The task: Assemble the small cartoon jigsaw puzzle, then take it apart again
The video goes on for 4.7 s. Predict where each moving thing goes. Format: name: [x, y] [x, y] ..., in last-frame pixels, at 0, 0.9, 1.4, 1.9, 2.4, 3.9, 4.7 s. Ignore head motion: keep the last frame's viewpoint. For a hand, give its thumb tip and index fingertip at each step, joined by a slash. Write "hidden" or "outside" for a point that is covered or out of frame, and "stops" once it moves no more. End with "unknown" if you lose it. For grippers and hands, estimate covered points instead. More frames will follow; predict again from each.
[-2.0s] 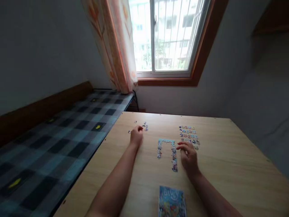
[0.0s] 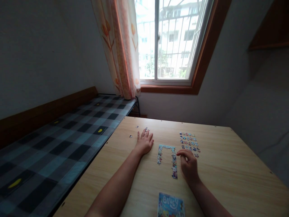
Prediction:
small blue jigsaw edge piece: [148, 131] [149, 146] [150, 156] [151, 157] [154, 159] [160, 159] [163, 163]
left hand: [153, 140]/[153, 134] [150, 152]/[152, 152] [145, 154]/[150, 151] [148, 156]/[150, 155] [151, 159]/[152, 158] [159, 158]/[158, 159] [161, 164]/[162, 162]
right hand: [181, 155]/[178, 157] [181, 155]/[177, 157] [181, 156]/[177, 159] [179, 158]/[174, 161] [171, 164]/[162, 161] [171, 166]/[161, 160] [178, 159]/[170, 150]

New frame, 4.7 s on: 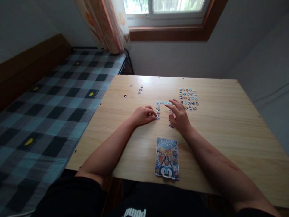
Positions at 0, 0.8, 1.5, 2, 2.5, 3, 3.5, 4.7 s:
small blue-purple jigsaw edge piece: [140, 92] [140, 92] [140, 92] [138, 94] [142, 99] [147, 106] [156, 112] [156, 120]
left hand: [156, 118]/[157, 117] [137, 104]/[135, 107] [141, 105]/[139, 100] [140, 98]/[140, 96] [140, 112]/[141, 113] [147, 106]/[144, 105] [158, 113]/[156, 110] [156, 116]/[156, 108]
right hand: [172, 113]/[165, 106] [175, 113]/[168, 114] [175, 115]/[169, 119] [175, 114]/[170, 118] [174, 115]/[169, 118] [169, 117]/[162, 117] [162, 117]/[159, 116] [158, 122]/[156, 124]

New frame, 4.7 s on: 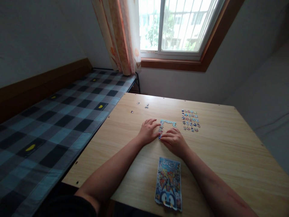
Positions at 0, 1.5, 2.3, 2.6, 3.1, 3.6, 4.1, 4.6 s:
small blue jigsaw corner piece: [148, 105] [148, 105] [148, 105] [148, 105] [148, 105] [148, 105] [147, 104] [149, 117]
left hand: [160, 133]/[160, 125] [160, 132]/[160, 125] [157, 126]/[156, 122] [155, 126]/[153, 118] [154, 123]/[149, 115] [152, 114]/[147, 108] [153, 111]/[151, 107] [150, 125]/[151, 121]
right hand: [162, 140]/[160, 142] [172, 129]/[170, 129] [175, 128]/[173, 127] [175, 128]/[173, 128] [174, 129]/[172, 129] stops

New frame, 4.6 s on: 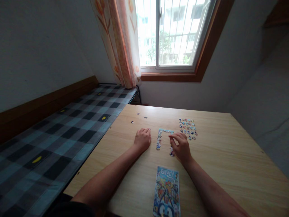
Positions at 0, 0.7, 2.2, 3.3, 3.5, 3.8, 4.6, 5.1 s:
small blue jigsaw corner piece: [148, 127] [151, 152] [158, 151] stops
left hand: [151, 135]/[152, 130] [150, 152]/[149, 153] [156, 150]/[157, 150] [153, 146]/[154, 147] [155, 147]/[154, 141] [155, 145]/[153, 136] [133, 124]/[129, 119] [133, 123]/[133, 122]
right hand: [171, 138]/[169, 138] [171, 138]/[168, 138] [166, 150]/[159, 151] [170, 142]/[166, 142] [174, 139]/[170, 140] [174, 139]/[170, 139] [178, 145]/[174, 143] [179, 145]/[175, 143]

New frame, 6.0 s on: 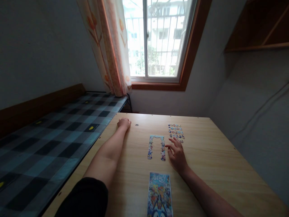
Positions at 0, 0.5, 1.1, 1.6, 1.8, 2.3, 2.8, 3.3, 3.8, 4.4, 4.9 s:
small navy and white jigsaw piece: [129, 121] [131, 120] [153, 144] [152, 144] [153, 149] [153, 154] [153, 158] stops
left hand: [131, 122]/[128, 122] [132, 121]/[132, 120] [155, 148]/[154, 144] [153, 146]/[155, 145] [153, 147]/[156, 146] [150, 146]/[153, 145] [152, 154]/[151, 140] [152, 152]/[151, 140] [155, 157]/[152, 141] [141, 136]/[139, 131] [139, 128]/[138, 129]
right hand: [170, 149]/[165, 147] [171, 149]/[166, 149] [160, 145]/[157, 146] [155, 152]/[152, 153] [155, 152]/[153, 153] [155, 156]/[155, 158] [155, 159]/[154, 162] [156, 158]/[154, 159] [167, 143]/[165, 144] [167, 142]/[166, 144] [168, 141]/[166, 142]

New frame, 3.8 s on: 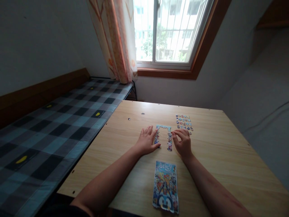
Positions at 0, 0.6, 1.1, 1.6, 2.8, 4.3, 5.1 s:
small dark navy jigsaw piece: [143, 113] [143, 113] [142, 113] [149, 121] [166, 139] [164, 147] [163, 147]
left hand: [160, 145]/[158, 130] [146, 124]/[144, 119] [144, 116]/[143, 117] [149, 122]/[147, 122] [159, 136]/[158, 137] [161, 147]/[158, 131] [128, 120]/[127, 117]
right hand: [173, 133]/[171, 134] [174, 132]/[172, 133] [175, 131]/[173, 132] [173, 132]/[171, 134] [167, 141]/[166, 142] [176, 135]/[174, 136] [176, 134]/[173, 136]

